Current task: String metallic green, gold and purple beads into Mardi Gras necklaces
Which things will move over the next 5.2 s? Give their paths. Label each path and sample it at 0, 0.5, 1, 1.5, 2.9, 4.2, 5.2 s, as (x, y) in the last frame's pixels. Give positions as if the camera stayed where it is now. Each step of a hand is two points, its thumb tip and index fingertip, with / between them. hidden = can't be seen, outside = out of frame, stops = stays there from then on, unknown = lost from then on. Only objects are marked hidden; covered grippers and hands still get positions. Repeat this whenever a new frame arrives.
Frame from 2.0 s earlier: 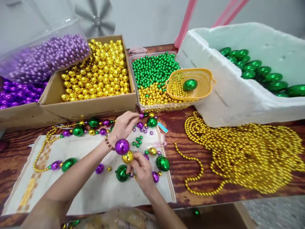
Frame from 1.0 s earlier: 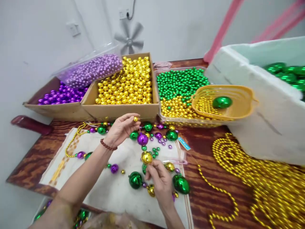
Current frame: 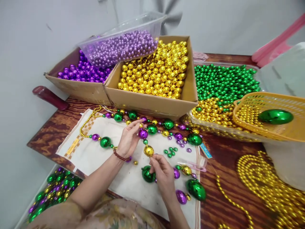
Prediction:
medium purple bead: (143, 134) (148, 135) (152, 144) (153, 146) (147, 144) (143, 145) (143, 145)
medium gold bead: (149, 151) (144, 148) (145, 152) (147, 157) stops
small green bead: (145, 142) (146, 142) hidden hidden hidden (142, 151) (142, 151)
small gold bead: (141, 125) (148, 129) (156, 133) (163, 137) hidden (147, 141) (147, 141)
large green bead: (275, 116) (275, 116) (275, 116) (275, 116) (275, 116) (299, 110) (142, 118)
long beading needle: (146, 144) (163, 137) (181, 129) (200, 125) outside (209, 174) (153, 147)
left hand: (142, 124)/(143, 120) (151, 125)/(153, 125) (159, 140)/(161, 140) (164, 141)/(166, 142) (151, 138)/(153, 137) outside (136, 106)/(145, 111)
right hand: (152, 156)/(150, 161) (159, 139)/(157, 140) (183, 126)/(182, 129) (186, 127)/(181, 129) outside/(298, 131) (204, 177)/(188, 165) (161, 166)/(155, 162)

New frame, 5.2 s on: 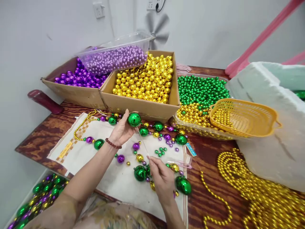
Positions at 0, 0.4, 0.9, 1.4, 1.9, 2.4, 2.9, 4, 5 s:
large green bead: (134, 120) (133, 120) (138, 128) (133, 127) (133, 128) (132, 129) (133, 130) (132, 131) (132, 133)
long beading needle: (144, 145) (142, 146) (141, 147) (139, 147) (137, 146) (136, 146) (136, 145) (135, 149) (134, 149)
left hand: (129, 109)/(136, 113) (128, 110)/(135, 112) (134, 121)/(140, 117) (131, 122)/(136, 118) (128, 120)/(134, 119) (127, 119)/(133, 121) (131, 121)/(137, 123) (131, 125)/(130, 127) (131, 128)/(131, 127)
right hand: (151, 161)/(145, 158) (147, 160)/(142, 157) (143, 156)/(139, 154) (142, 155)/(137, 155) (140, 155)/(136, 155) (138, 155)/(134, 156) (140, 155)/(136, 157) (138, 160)/(134, 163) (136, 161)/(132, 159)

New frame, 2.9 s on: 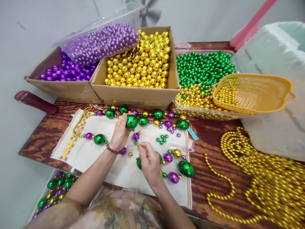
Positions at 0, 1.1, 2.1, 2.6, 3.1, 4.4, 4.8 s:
large green bead: (131, 122) (130, 123) (130, 125) (133, 127) (136, 129) (144, 134) (163, 146)
long beading needle: (136, 137) (135, 140) (135, 141) (137, 143) (139, 146) (139, 122) (163, 132)
left hand: (126, 113)/(134, 114) (127, 117)/(127, 119) (128, 120)/(128, 118) (129, 120)/(133, 119) (129, 121)/(136, 121) (141, 128)/(146, 126) unknown
right hand: (141, 146)/(137, 149) (139, 151)/(136, 154) (138, 152)/(133, 151) (142, 156)/(136, 154) (144, 158)/(139, 156) (146, 147)/(144, 146) (163, 153)/(161, 156)

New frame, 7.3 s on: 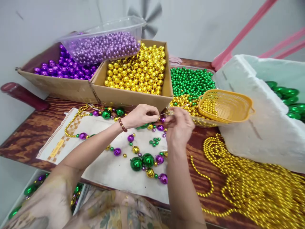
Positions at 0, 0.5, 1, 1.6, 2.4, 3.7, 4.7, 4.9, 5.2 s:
large green bead: (142, 126) (132, 127) (124, 129) (120, 137) stops
medium gold bead: hidden hidden hidden hidden hidden (118, 109) (138, 139) (141, 141) (143, 140)
long beading needle: (167, 113) (181, 108) (203, 100) (197, 119) (146, 128) (130, 129) (137, 131) (139, 133) (142, 131)
left hand: (158, 117)/(157, 121) (153, 116)/(152, 121) (131, 120)/(134, 120) (120, 127)/(121, 128) (130, 85)/(133, 84) (114, 105)/(118, 106) (148, 134)/(147, 133) (153, 144)/(156, 142) (155, 138)/(155, 136)
right hand: (177, 108)/(174, 110) (156, 114)/(155, 112) (187, 115)/(186, 119) (178, 129)/(180, 128) (146, 139)/(142, 141) (136, 141)/(132, 140) (141, 146)/(137, 147) (143, 148)/(139, 150) (145, 147)/(141, 149)

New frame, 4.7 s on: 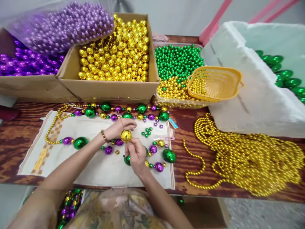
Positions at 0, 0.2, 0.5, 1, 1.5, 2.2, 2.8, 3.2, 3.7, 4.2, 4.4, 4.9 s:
medium gold bead: (126, 135) (128, 138) (131, 135) (126, 131) (125, 130) (119, 112) (108, 117) (102, 121) (93, 125) (94, 124) (94, 123) (86, 129)
long beading needle: (123, 127) (126, 129) (129, 126) (115, 122) (114, 122) (131, 88) (160, 87) (160, 90) (142, 99) (153, 92) (164, 80) (139, 83)
green, gold and purple bead necklace: (81, 142) (81, 142) (81, 142) (81, 142) (81, 142) (78, 143) (80, 143) (80, 144) (78, 144) (76, 146) (73, 148) (74, 147)
left hand: (136, 128)/(135, 126) (145, 136)/(147, 133) (145, 130)/(145, 128) (101, 106)/(103, 105) (101, 108)/(103, 104) (124, 98)/(125, 105) (125, 112)/(122, 118) (107, 117)/(107, 121) (101, 118)/(103, 123) (103, 117)/(103, 122) (99, 119)/(99, 125) (82, 122)/(83, 124)
right hand: (129, 142)/(126, 144) (132, 144)/(128, 146) (134, 142)/(130, 145) (127, 140)/(124, 140) (124, 138)/(121, 137) (126, 105)/(126, 97) (140, 95)/(138, 102) (144, 106)/(142, 110) (126, 114)/(126, 119) (136, 110)/(134, 114) (143, 109)/(140, 115) (123, 116)/(122, 118)

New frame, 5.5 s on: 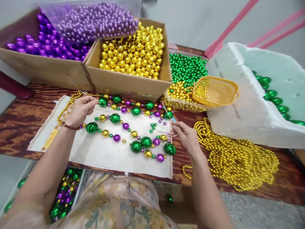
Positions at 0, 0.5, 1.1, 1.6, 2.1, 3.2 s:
green, gold and purple bead necklace: (92, 128) (93, 128) (89, 127) (84, 125) (92, 126) (84, 129)
thin wire needle: hidden hidden hidden hidden (72, 82) (4, 88)
left hand: (100, 103)/(97, 104) (103, 105)/(99, 107) (102, 102)/(99, 107) (80, 96)/(82, 95) (76, 87)/(77, 88) outside
right hand: (172, 125)/(170, 125) (170, 129)/(169, 131) (108, 112)/(106, 108) (114, 97)/(115, 101) (99, 92)/(98, 96) outside/(7, 143)

